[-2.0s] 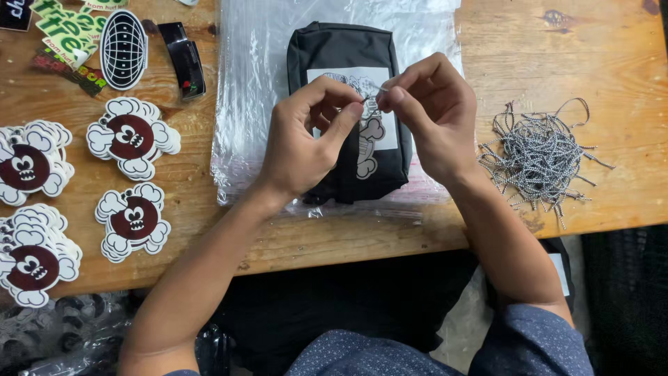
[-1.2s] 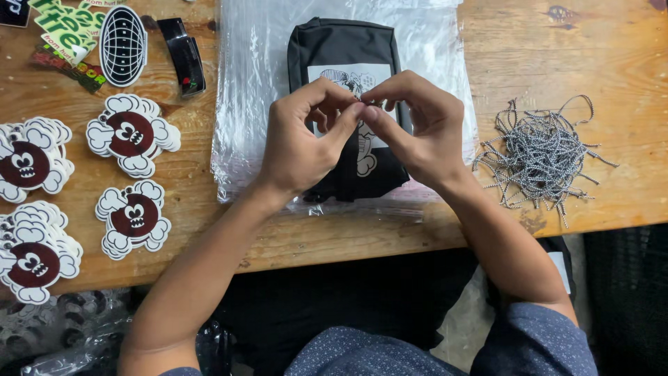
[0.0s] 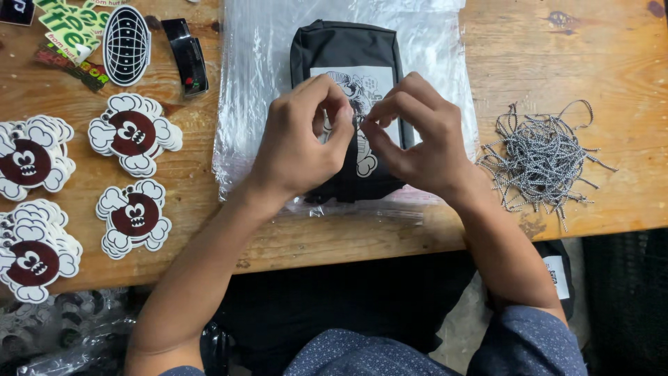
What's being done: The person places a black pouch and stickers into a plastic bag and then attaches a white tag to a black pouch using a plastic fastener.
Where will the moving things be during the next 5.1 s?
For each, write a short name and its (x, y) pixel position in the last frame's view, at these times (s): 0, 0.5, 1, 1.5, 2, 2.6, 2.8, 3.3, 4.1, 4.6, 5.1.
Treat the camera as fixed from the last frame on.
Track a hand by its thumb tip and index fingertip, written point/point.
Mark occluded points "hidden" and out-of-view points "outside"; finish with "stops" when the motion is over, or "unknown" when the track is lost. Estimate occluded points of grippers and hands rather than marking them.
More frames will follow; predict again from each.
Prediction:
black and white string fastener: (358, 115) (367, 107) (372, 107) (368, 102) (368, 112) (371, 105) (366, 104) (371, 101) (368, 96) (366, 99) (355, 103)
left hand: (346, 107)/(348, 117) (363, 109)/(370, 108) (365, 113)/(374, 111) (362, 103)/(369, 108) (366, 113)/(364, 122) (363, 104)/(366, 115) (359, 99)/(361, 114) (364, 101)/(361, 108) (354, 94)/(350, 102) (349, 96)/(347, 103) (340, 99)/(344, 93)
right hand: (366, 117)/(368, 123) (372, 104)/(366, 110) (377, 106)/(367, 118) (367, 108)/(364, 92) (381, 106)/(379, 122) (378, 101)/(384, 101) (375, 105)/(371, 101) (385, 92)/(387, 94) (387, 93)/(390, 94) (374, 103)/(374, 91) (372, 119)/(384, 118)

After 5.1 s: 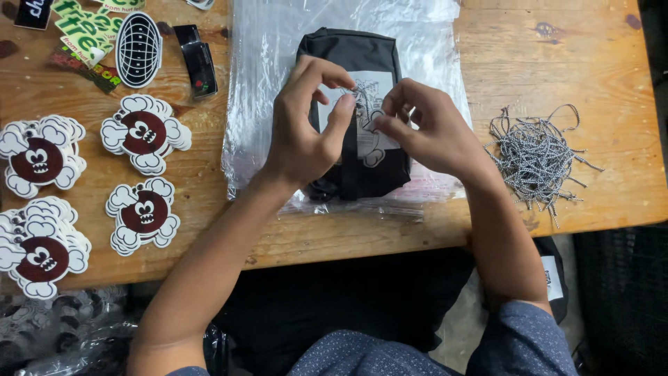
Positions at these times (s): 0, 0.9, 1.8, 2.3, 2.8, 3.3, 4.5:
black pouch with white label: (352, 112) (352, 119) (352, 119) (356, 115) (377, 119) (418, 152) (444, 248)
skull and crossbones tag: (372, 134) (363, 121) (343, 119) (340, 117) (360, 118) (415, 161) (443, 258)
black and white string fastener: (362, 102) (359, 173) (359, 173) (353, 185) (417, 223) (455, 243) (505, 332)
left hand: (348, 98)/(352, 92) (385, 208)/(339, 180) (326, 113)/(286, 109) (316, 109)/(292, 128) (360, 122)/(336, 95) (424, 170)/(386, 142) (366, 121)/(360, 128)
right hand: (375, 118)/(387, 118) (388, 131)/(388, 135) (380, 112)/(410, 117) (396, 107)/(421, 78) (508, 136)/(451, 100) (438, 199)/(447, 180) (492, 279)/(488, 234)

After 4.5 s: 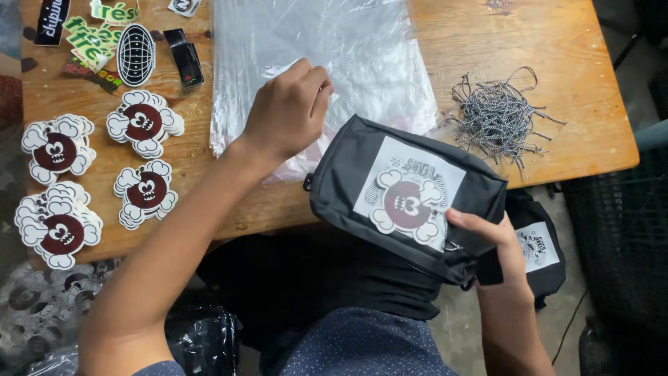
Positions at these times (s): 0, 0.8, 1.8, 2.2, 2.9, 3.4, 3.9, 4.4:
black pouch with white label: (409, 196) (368, 79) (343, 26) (333, 20) (334, 16) (344, 34) (339, 44) (338, 43)
skull and crossbones tag: (408, 205) (350, 68) (319, 11) (308, 4) outside (320, 17) (316, 28) (319, 34)
clear plastic bag: (318, 78) (319, 76) (313, 69) (310, 65) (311, 67) (313, 73) stops
left hand: (326, 89)/(322, 97) (355, 91)/(355, 92) (279, 126)/(293, 90) (273, 149)/(297, 115) (256, 162)/(277, 133) (249, 170)/(272, 145) (242, 170)/(254, 147) (255, 176)/(235, 149)
right hand: (447, 212)/(446, 179) (393, 90)/(398, 101) (359, 67)/(366, 52) (346, 64)/(348, 48) (348, 53)/(355, 50) (353, 76)/(377, 64) (367, 101)/(354, 87) (417, 72)/(418, 81)

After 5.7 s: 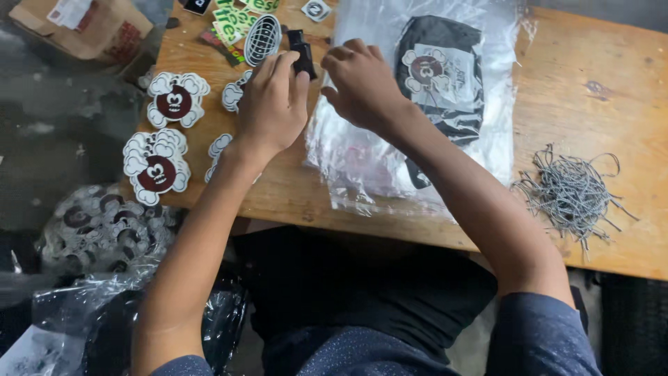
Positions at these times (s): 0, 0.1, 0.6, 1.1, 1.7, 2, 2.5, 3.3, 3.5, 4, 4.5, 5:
glossy black sticker: (303, 60) (303, 60) (302, 59) (367, 94) (461, 145) (451, 98) (463, 84) (474, 93) hidden hidden hidden hidden
left hand: (303, 74)/(298, 57) (288, 77)/(283, 60) (297, 85)/(297, 70) (398, 207)/(421, 160) (437, 144)/(454, 143) (426, 138)/(441, 142) (428, 142)/(441, 146) (342, 177)/(351, 158) (345, 176)/(350, 154) (352, 183)/(382, 160) (354, 198)/(382, 165) (354, 164)/(347, 169)
right hand: (323, 90)/(327, 71) (314, 84)/(309, 78) (316, 74)/(313, 86) (476, 158)/(468, 142) (451, 200)/(466, 162) (434, 141)/(447, 113) (432, 114)/(473, 94) (467, 237)/(480, 216) (506, 216)/(511, 186) (496, 202)/(477, 186) (488, 195)/(463, 173) (497, 188)/(477, 175)

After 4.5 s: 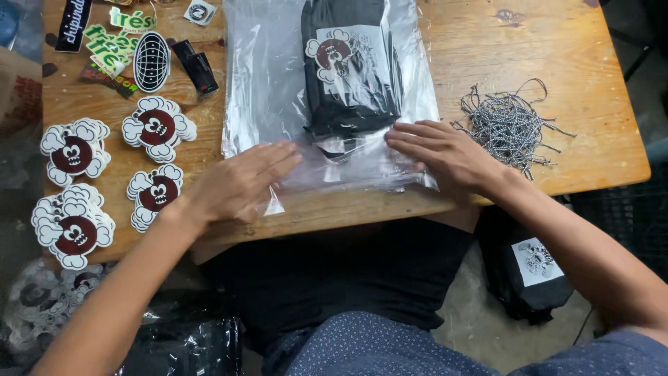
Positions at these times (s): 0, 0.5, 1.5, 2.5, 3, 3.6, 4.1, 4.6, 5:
black pouch with white label: (351, 65) (351, 65) (351, 65) (351, 65) (351, 65) (390, 29) (403, 171) (166, 267) outside
clear plastic bag: (332, 92) (330, 86) (325, 66) (323, 65) (322, 67) (372, 30) (414, 137) (110, 244) outside
left hand: (282, 199)/(300, 158) (268, 166)/(263, 172) (242, 95)/(243, 105) (326, 143)/(308, 87) (317, 144)/(297, 99) (232, 71)/(210, 8) (327, 149)/(324, 140) (65, 344)/(60, 333) outside
right hand: (417, 156)/(386, 141) (411, 150)/(393, 142) (407, 67)/(414, 86) (375, 103)/(393, 84) (367, 108)/(399, 75) (417, 51)/(434, 8) (471, 148)/(459, 148) (212, 192)/(211, 193) outside

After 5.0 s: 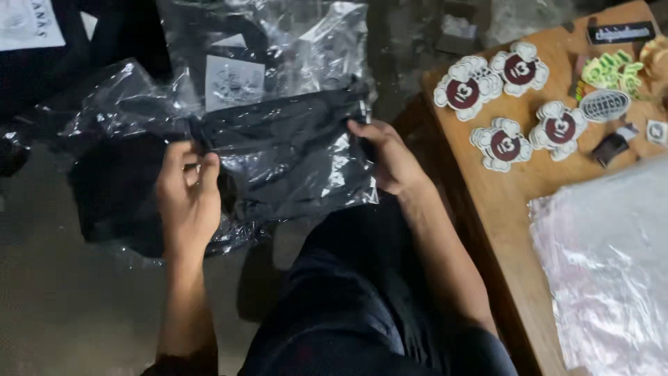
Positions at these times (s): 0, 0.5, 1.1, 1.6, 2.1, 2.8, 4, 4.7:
black pouch with white label: (284, 151) (264, 159) (270, 160) (287, 152) hidden hidden hidden hidden
clear plastic bag: (280, 120) (258, 130) (264, 136) (282, 126) hidden hidden hidden hidden
left hand: (207, 157)/(203, 148) (222, 165)/(190, 147) (270, 154)/(246, 124) (303, 134)/(289, 107) outside outside outside outside
right hand: (344, 122)/(341, 126) (305, 129)/(326, 110) (278, 145)/(288, 105) (333, 127)/(346, 94) outside outside outside outside

